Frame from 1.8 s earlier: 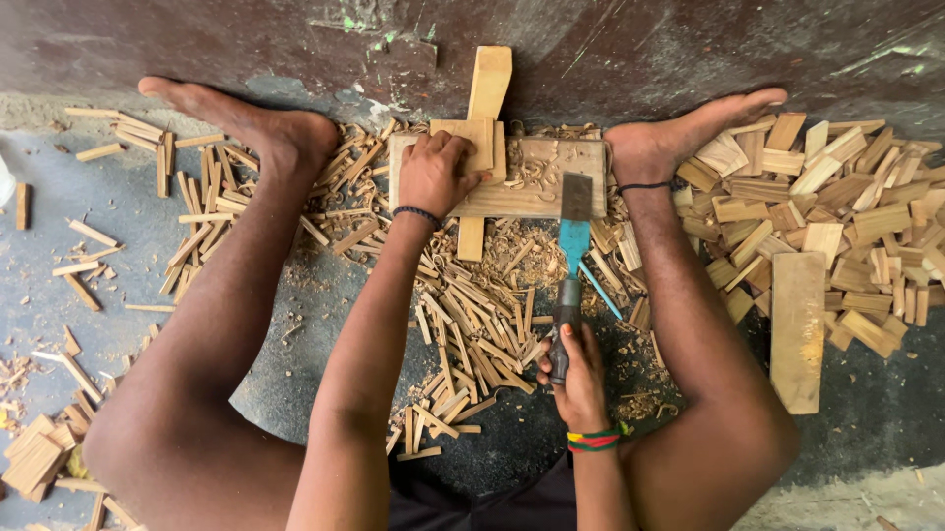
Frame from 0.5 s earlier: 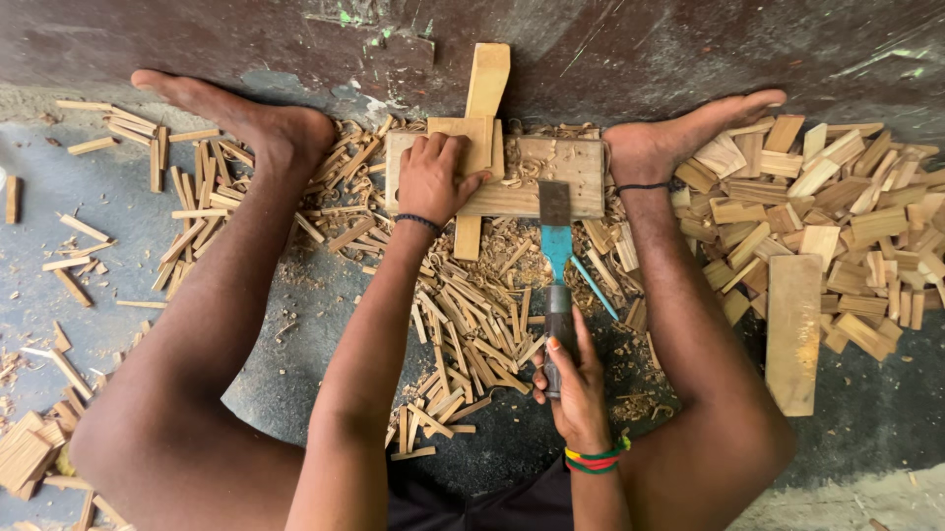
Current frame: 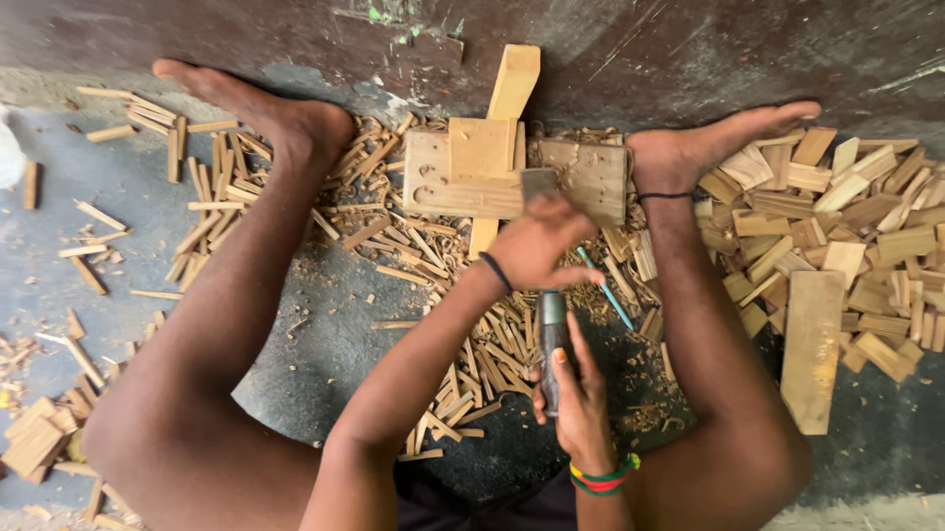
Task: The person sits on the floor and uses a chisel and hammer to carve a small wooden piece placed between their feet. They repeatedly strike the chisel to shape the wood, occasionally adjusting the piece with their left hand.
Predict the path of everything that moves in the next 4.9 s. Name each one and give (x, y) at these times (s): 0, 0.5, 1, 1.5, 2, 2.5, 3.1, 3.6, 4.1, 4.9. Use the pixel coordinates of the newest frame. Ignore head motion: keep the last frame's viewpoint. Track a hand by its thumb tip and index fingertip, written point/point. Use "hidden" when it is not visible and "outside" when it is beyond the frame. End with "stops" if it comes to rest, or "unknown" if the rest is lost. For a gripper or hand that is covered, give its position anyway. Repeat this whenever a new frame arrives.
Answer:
chisel with blue blade and dark handle: (549, 288) (538, 290) (540, 289) (536, 286) (525, 270) (521, 239) (570, 287) (582, 282) (556, 283) (516, 286)
small thin wooden strip: (515, 146) (515, 146) (515, 146) (515, 146) (515, 146) (508, 152) (499, 160) (493, 157) (472, 155) (472, 155)
left hand: (601, 277)/(595, 229) (588, 273)/(565, 271) (588, 271)/(565, 269) (584, 268)/(575, 263) (567, 247)/(566, 249) (572, 228)/(553, 222) (501, 188)/(493, 154) (494, 181)/(483, 160) (560, 239)/(549, 187) (567, 252)/(543, 255)
right hand: (559, 353)/(571, 315) (557, 353)/(561, 315) (560, 351)/(564, 314) (557, 346)/(560, 311) (525, 333)/(547, 294) (522, 297)/(539, 263) (567, 343)/(584, 308) (575, 338)/(594, 304) (554, 348)/(575, 308) (526, 354)/(541, 313)

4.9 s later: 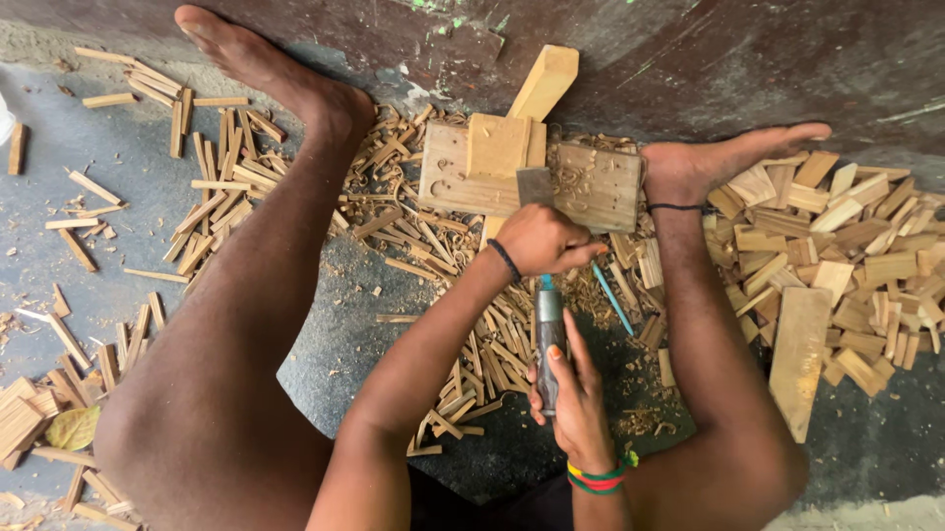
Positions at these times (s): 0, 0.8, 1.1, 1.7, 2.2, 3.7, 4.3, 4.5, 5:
chisel with blue blade and dark handle: (545, 285) (530, 271) (526, 287) (540, 269) (568, 269) (538, 240) (548, 266) stops
left hand: (600, 253)/(573, 255) (593, 250)/(566, 243) (592, 286)/(566, 266) (594, 258)/(569, 258) (628, 262)/(603, 254) (593, 226)/(584, 212) (607, 252)/(584, 247) (606, 249)/(582, 249) (597, 250)/(578, 249)
right hand: (555, 352)/(566, 312) (512, 327)/(542, 292) (523, 343)/(544, 307) (532, 332)/(557, 299) (566, 325)/(578, 291) (534, 299)/(552, 265) (547, 325)/(568, 285) (547, 327)/(564, 285) (536, 325)/(563, 292)

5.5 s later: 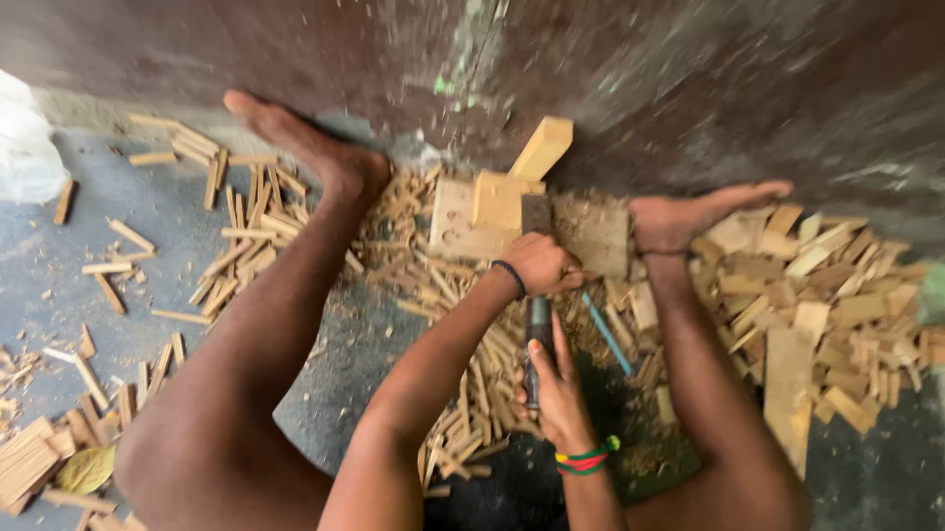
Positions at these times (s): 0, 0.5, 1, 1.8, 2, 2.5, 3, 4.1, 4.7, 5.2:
chisel with blue blade and dark handle: (537, 296) (542, 269) (610, 305) (588, 312) (584, 316) (545, 318) (545, 318) (588, 291) (582, 311) (568, 315)
left hand: (588, 278)/(572, 274) (592, 242)/(576, 241) (517, 232)/(517, 207) (515, 218)/(511, 189) (526, 224)/(513, 179) (596, 307)/(573, 298) (590, 290)/(561, 289) (580, 289)/(576, 279) (516, 231)/(515, 205) (547, 248)/(534, 206)
right hand: (533, 344)/(552, 313) (537, 316)/(556, 285) (601, 357)/(614, 327) (578, 368)/(597, 336) (578, 372)/(597, 339) (554, 378)/(564, 341) (555, 372)/(564, 335) (579, 344)/(590, 312) (578, 368)/(595, 335) (573, 373)/(585, 336)

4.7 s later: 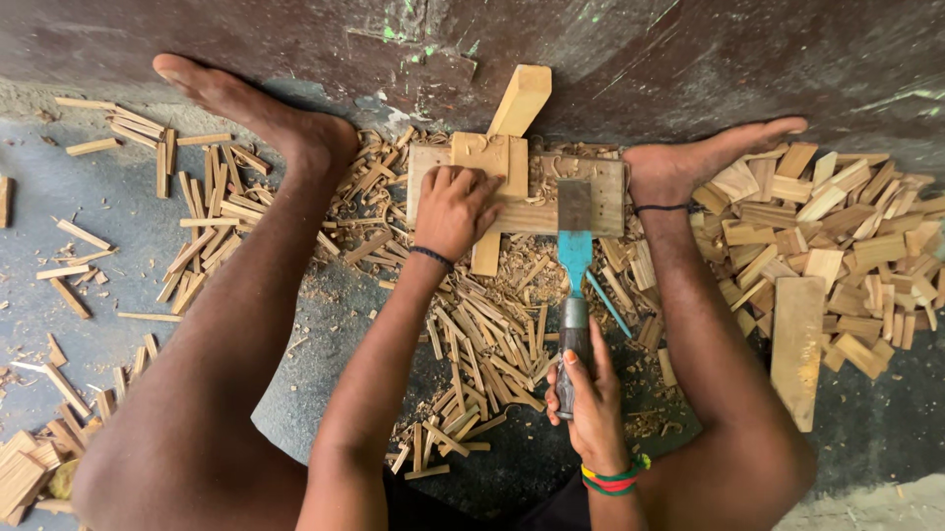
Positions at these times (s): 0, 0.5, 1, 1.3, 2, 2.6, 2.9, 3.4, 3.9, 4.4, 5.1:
chisel with blue blade and dark handle: (574, 294) (559, 300) (532, 306) (533, 305) (545, 306) (588, 315) (595, 312) (580, 302) (540, 307) (535, 305) (536, 241)
left hand: (502, 207)/(500, 176) (534, 227)/(519, 180) (581, 291)/(546, 285) (581, 288)/(549, 281) (582, 276)/(567, 263) (500, 196)/(503, 162) (497, 197)/(500, 161) (520, 224)/(501, 156) (584, 293)/(561, 285) (576, 278)/(552, 278) (570, 217)/(555, 211)
right hand: (569, 357)/(589, 318) (564, 363)/(578, 320) (545, 370)/(553, 325) (548, 368)/(556, 324) (552, 376)/(565, 330) (587, 379)/(603, 339) (592, 376)/(609, 335) (581, 369)/(597, 327) (552, 373)/(560, 328) (543, 368)/(553, 324) (532, 291)/(545, 256)

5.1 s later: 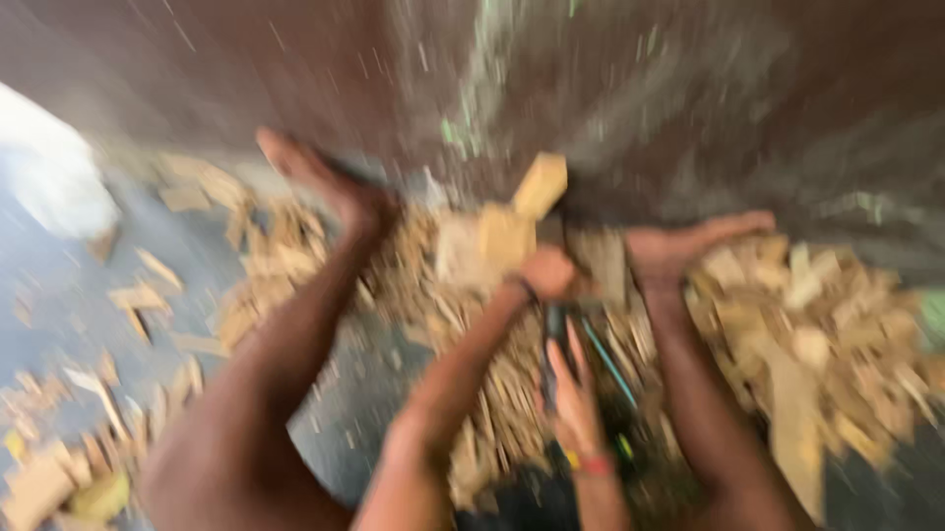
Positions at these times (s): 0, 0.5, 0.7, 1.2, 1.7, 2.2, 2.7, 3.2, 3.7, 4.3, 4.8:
chisel with blue blade and dark handle: (554, 307) (544, 350) (545, 353) (549, 329) (559, 339) (546, 335) (555, 308) (642, 338) (690, 348) (628, 353) (598, 346)
small thin wooden strip: (531, 234) (531, 234) (531, 234) (531, 234) (531, 234) (531, 234) (529, 237) (527, 241) (480, 220) (454, 382) outside
left hand: (583, 288)/(569, 283) (591, 331)/(581, 326) (584, 331)/(569, 329) (589, 304)/(575, 301) (606, 321)/(590, 311) (589, 309)/(568, 303) (596, 279)/(584, 274) (505, 250)/(487, 231) (466, 236)/(450, 236) (386, 393)/(382, 375) outside
right hand: (550, 348)/(562, 320) (549, 408)/(563, 367) (548, 408)/(560, 372) (543, 374)/(559, 348) (565, 394)/(575, 357) (550, 388)/(562, 353) (560, 356)/(566, 325) (629, 396)/(640, 362) (666, 389)/(676, 368) (612, 410)/(626, 375) (582, 387)/(594, 363)

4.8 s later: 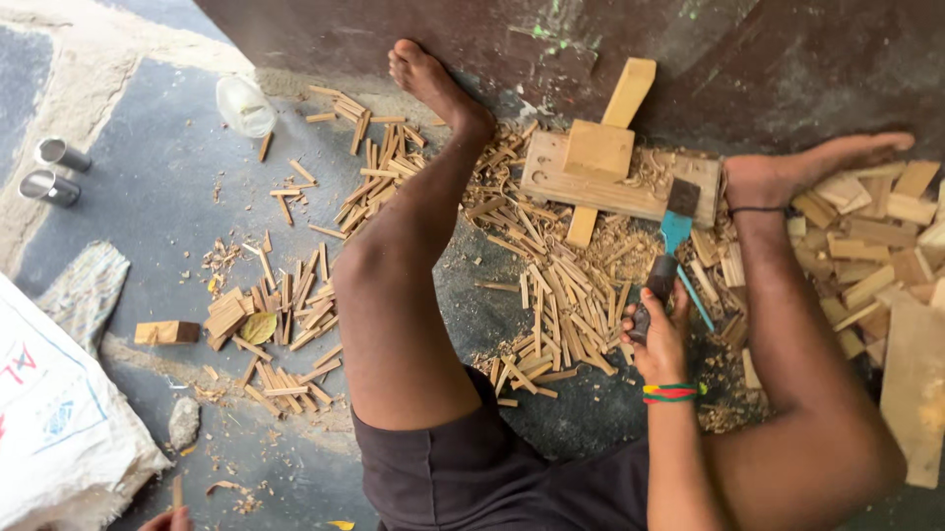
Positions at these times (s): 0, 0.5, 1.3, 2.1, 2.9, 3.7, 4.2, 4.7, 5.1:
chisel with blue blade and dark handle: (669, 255) (669, 248) (663, 247) (659, 241) (666, 241) (668, 239) stops
small thin wooden strip: hidden hidden hidden hidden (492, 205) (493, 210) (519, 195) (587, 158) (609, 137)
left hand: (279, 422)/(275, 423) (449, 197)/(442, 189) (507, 255)/(508, 246) (523, 264)/(525, 258) (497, 228)/(490, 221) (492, 222)/(483, 215) (518, 211)/(522, 208) (585, 173)/(573, 168) (616, 144)/(597, 146)
right hand: (646, 292)/(664, 276) (647, 290)/(644, 289) (634, 288)/(641, 298) (629, 286)/(632, 291) (634, 284)/(640, 292) (635, 281)/(639, 289) (630, 278)/(632, 289) (647, 271)/(639, 280) (639, 267)/(636, 274)

